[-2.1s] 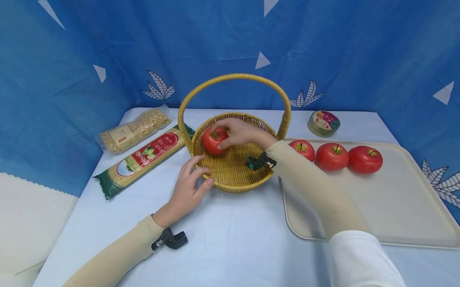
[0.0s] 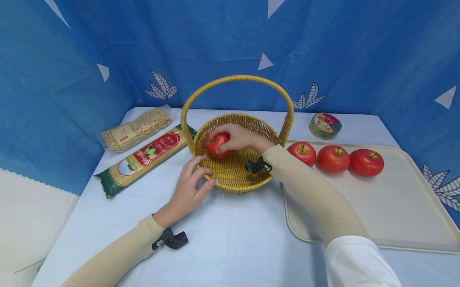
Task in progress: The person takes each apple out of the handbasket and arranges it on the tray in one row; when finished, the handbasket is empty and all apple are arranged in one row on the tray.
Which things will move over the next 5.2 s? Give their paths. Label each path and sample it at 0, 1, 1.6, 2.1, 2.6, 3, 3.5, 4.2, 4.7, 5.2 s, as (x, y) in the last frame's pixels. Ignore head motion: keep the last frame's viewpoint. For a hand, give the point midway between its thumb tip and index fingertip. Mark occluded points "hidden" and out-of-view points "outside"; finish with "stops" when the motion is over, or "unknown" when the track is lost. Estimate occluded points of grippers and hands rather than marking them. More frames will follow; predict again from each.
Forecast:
red apple: (218, 144) (232, 143) (293, 152) (356, 157) (401, 159) (411, 164) (404, 167) (398, 166) stops
right hand: (212, 146) (224, 143) (290, 154) (358, 154) (409, 149) (418, 153) (412, 160) (404, 161) (405, 160) (410, 159)

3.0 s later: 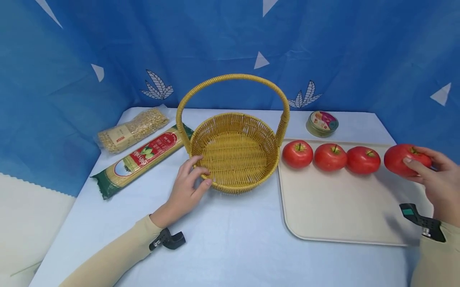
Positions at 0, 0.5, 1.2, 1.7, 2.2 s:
red apple: (407, 161) (400, 164) (395, 163) stops
right hand: (414, 150) (408, 158) (401, 158) (402, 157) (407, 156)

